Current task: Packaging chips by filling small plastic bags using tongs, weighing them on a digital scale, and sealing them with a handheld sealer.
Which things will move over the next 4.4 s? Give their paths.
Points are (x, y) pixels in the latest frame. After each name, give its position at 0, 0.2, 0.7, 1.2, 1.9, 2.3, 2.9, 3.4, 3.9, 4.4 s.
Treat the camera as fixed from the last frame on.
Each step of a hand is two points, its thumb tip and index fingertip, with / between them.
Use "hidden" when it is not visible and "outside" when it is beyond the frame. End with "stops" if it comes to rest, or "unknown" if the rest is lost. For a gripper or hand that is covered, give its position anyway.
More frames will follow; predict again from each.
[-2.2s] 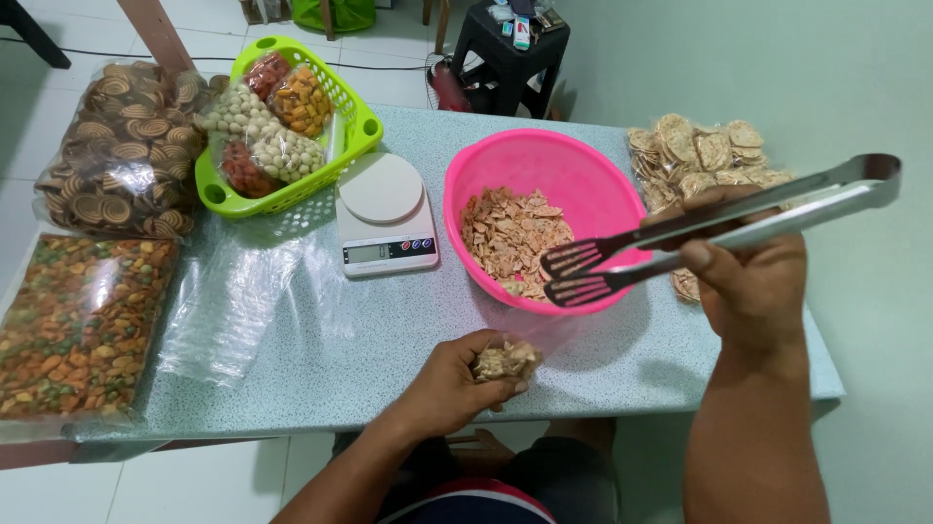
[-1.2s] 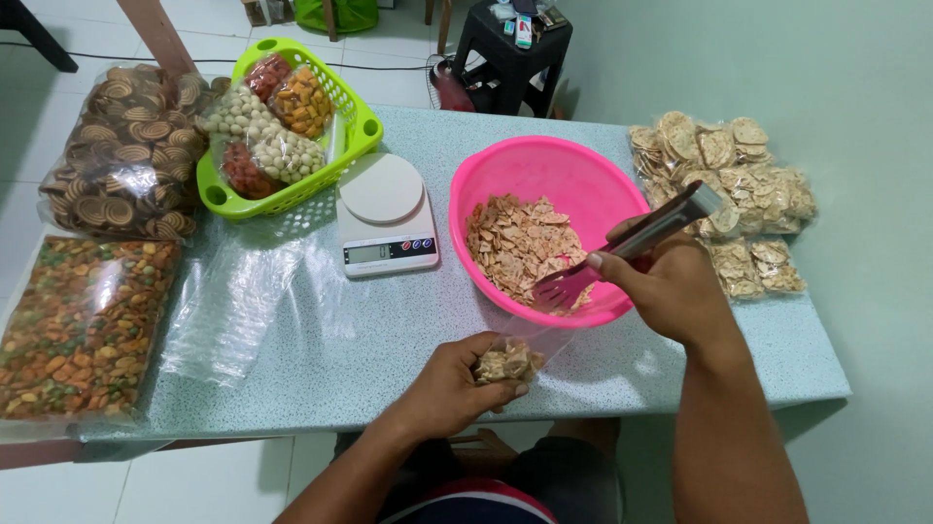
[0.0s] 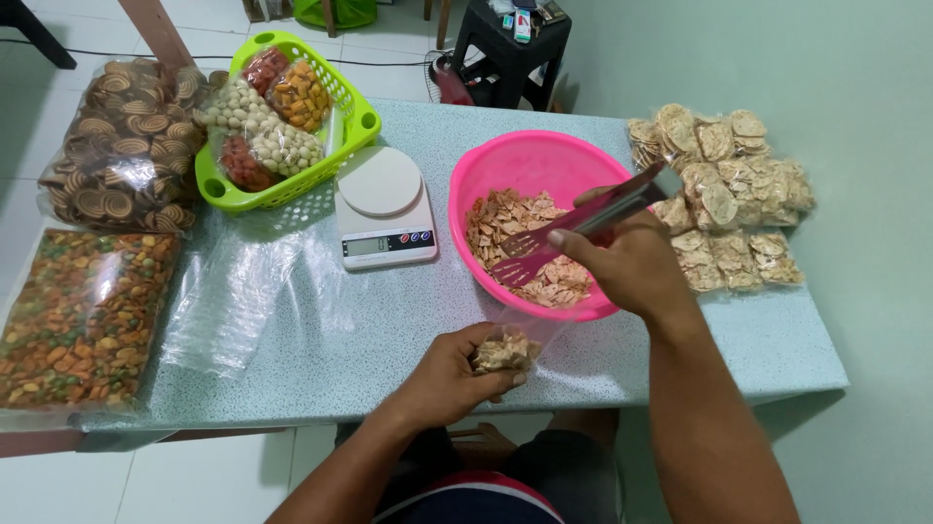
metal tongs: (586, 223) (568, 222) (655, 216) (728, 217) (579, 198) (590, 191) (721, 193) (698, 216) (628, 259) (623, 273)
small clear bag of chips: (507, 349) (507, 351) (506, 353) (507, 351) (505, 348) (503, 348) (499, 347) (501, 340) (483, 339) (478, 337)
left hand: (521, 381)/(527, 345) (521, 381)/(526, 348) (521, 383)/(527, 346) (519, 382)/(524, 352) (519, 380)/(525, 342) (518, 380)/(527, 334) (517, 375)/(521, 325) (515, 376)/(519, 337) (508, 370)/(505, 325) (496, 336)/(492, 322)
right hand: (555, 235)/(563, 225) (529, 245)/(536, 236) (601, 238)/(606, 232) (654, 256)/(658, 223) (531, 217)/(535, 215) (552, 211)/(557, 211) (669, 210)/(676, 198) (671, 228)/(667, 204) (590, 258)/(660, 216) (619, 314)/(673, 282)

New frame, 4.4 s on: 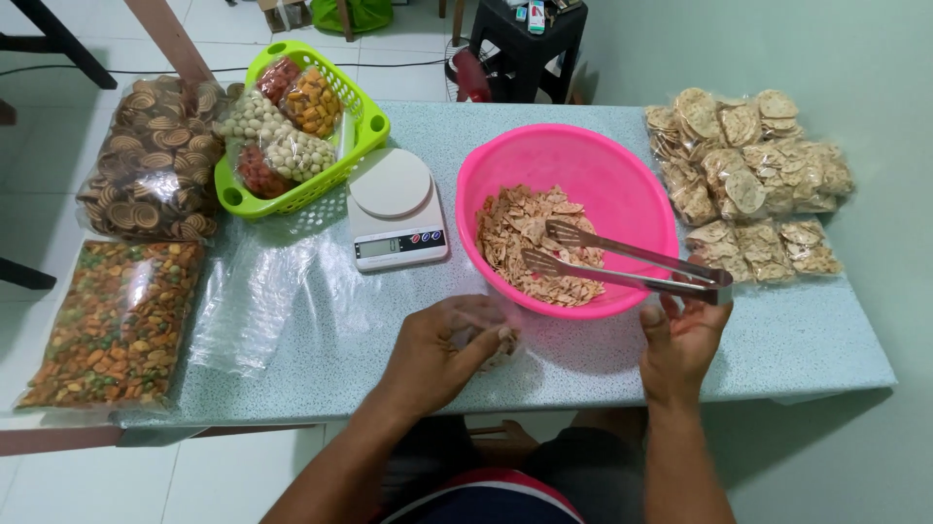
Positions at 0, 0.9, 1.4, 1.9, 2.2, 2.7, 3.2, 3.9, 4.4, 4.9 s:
metal tongs: (630, 263) (638, 255) (632, 255) (628, 258) (647, 240) stops
small clear bag of chips: (487, 332) (392, 173) (387, 175) (385, 177) (372, 225) (526, 386) (531, 365) (527, 348) (536, 347) (527, 350)
left hand: (504, 331)/(501, 317) (365, 186)/(342, 182) (345, 195)/(308, 197) (348, 196)/(321, 204) (381, 219)/(370, 238) (529, 371)/(541, 364) (542, 417)/(534, 315) (531, 378)/(535, 327) (549, 373)/(554, 325) (545, 376)/(546, 342)
right hand: (634, 306)/(692, 272) (675, 311)/(691, 281) (672, 310)/(691, 280) (671, 310)/(688, 281) (686, 314)/(678, 320) (511, 418)/(544, 335) (513, 380)/(539, 339) (567, 375)/(554, 304) (588, 330)/(615, 331) (531, 361)/(532, 331)

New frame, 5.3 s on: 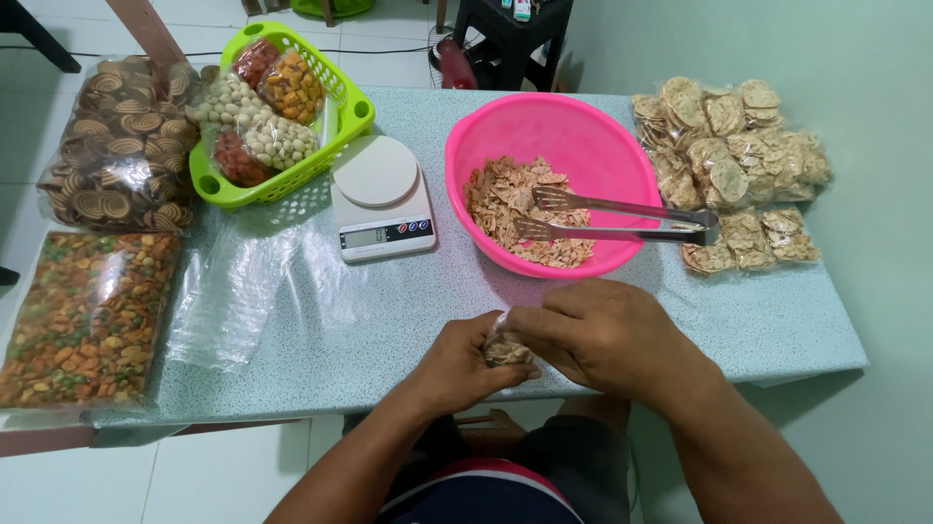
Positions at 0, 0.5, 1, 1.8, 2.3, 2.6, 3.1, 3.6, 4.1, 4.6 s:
small clear bag of chips: (507, 345) (510, 340) (525, 338) (528, 333) (520, 337) (516, 339) (516, 335) (511, 343) (517, 343) (772, 265)
left hand: (528, 369)/(528, 341) (530, 370)/(529, 339) (509, 333)/(507, 321) (507, 325)/(504, 315) (501, 324)/(501, 312) (501, 317)/(483, 266) (495, 327)/(483, 277) (513, 354)/(501, 318) (506, 368)/(503, 326) (499, 354)/(483, 308)
right hand: (524, 327)/(509, 320) (543, 351)/(560, 302) (544, 337)/(552, 323) (549, 330)/(552, 323) (546, 329)/(549, 318) (555, 327)/(568, 323) (535, 370)/(534, 337) (510, 361)/(518, 319) (522, 369)/(526, 327) (775, 283)/(774, 280)

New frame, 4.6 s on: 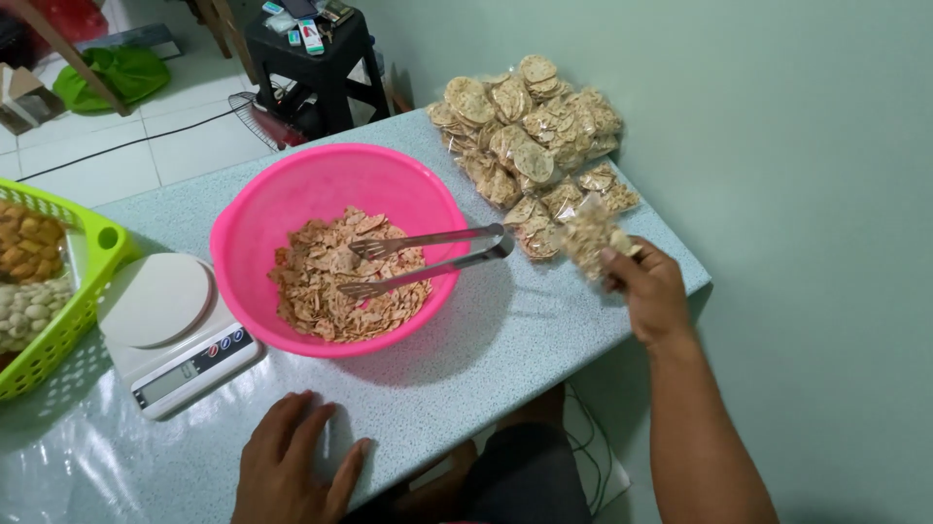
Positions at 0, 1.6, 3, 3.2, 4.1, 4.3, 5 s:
small clear bag of chips: (592, 240) (640, 166) (627, 178) stops
right hand: (603, 254)/(603, 249) (645, 165)/(646, 200) (519, 244)/(550, 190) (522, 240)/(555, 194) (549, 294)/(552, 287) (548, 292)/(551, 286) (540, 304)/(545, 295)

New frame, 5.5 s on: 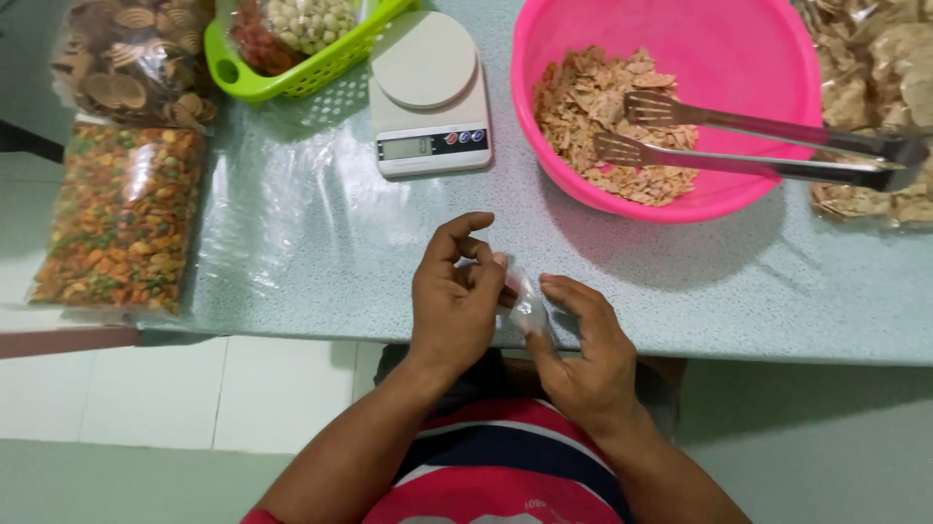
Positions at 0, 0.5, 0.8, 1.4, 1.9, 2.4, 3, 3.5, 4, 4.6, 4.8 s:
small clear plastic bag: (522, 303) (555, 304) (533, 313) (559, 302) (557, 292) (561, 301) (571, 314) (588, 281) (570, 287) (585, 268) (588, 284)
left hand: (501, 255)/(491, 219) (543, 289)/(574, 253) (530, 283)/(550, 237) (553, 280)/(574, 281) (537, 257)/(550, 256) (549, 275)/(559, 277) (540, 316)/(545, 307) (581, 263)/(539, 290) (530, 289)/(536, 273) (553, 254)/(580, 237) (574, 259)/(599, 256)
right hand: (525, 323)/(548, 288) (571, 306)/(554, 302) (575, 295)/(563, 292) (566, 291)/(564, 301) (569, 293)/(566, 307) (567, 295)/(563, 304) (575, 320)/(582, 304) (562, 306)/(585, 255) (547, 313)/(576, 245) (701, 274)/(763, 257) (796, 174)/(888, 155)

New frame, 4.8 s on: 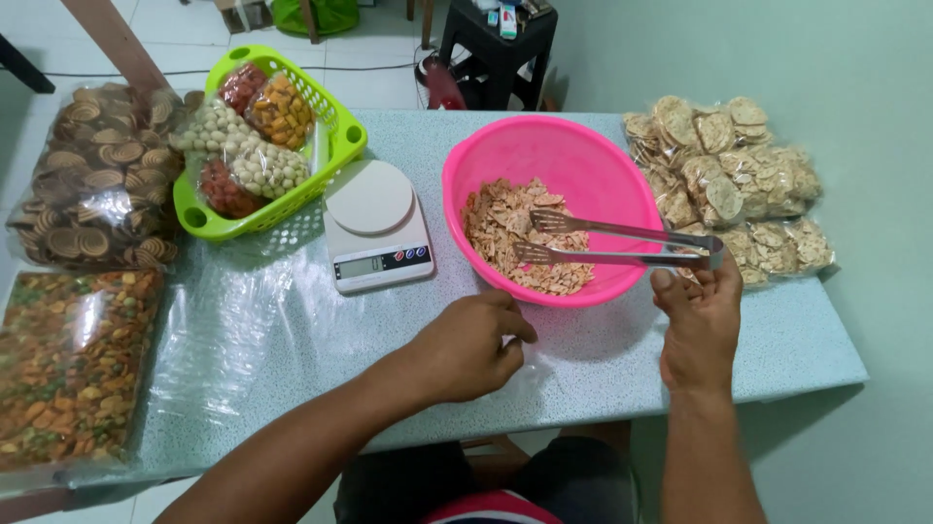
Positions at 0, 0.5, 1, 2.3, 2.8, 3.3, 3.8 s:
metal tongs: (620, 245) (579, 201) (595, 170) (686, 177) (690, 211) (577, 251) (553, 254)
small clear plastic bag: (531, 364) (526, 370) (519, 370) (510, 359) (518, 348) (524, 357) (530, 360)
pink plastic bowl of chips: (551, 211) (541, 210) (544, 212) (545, 210) (530, 210) (512, 207) (512, 207)
left hand: (516, 344)/(535, 340) (508, 358)/(535, 347) (504, 356)/(529, 343) (516, 353)/(522, 334) (529, 370)/(512, 326) (531, 374)/(520, 320) (517, 353)/(524, 320)
right hand: (655, 264)/(708, 246) (561, 211)/(585, 186) (571, 195)/(578, 169) (668, 193)/(687, 158) (673, 234)/(697, 188) (553, 293)/(575, 238) (538, 296)/(562, 240)

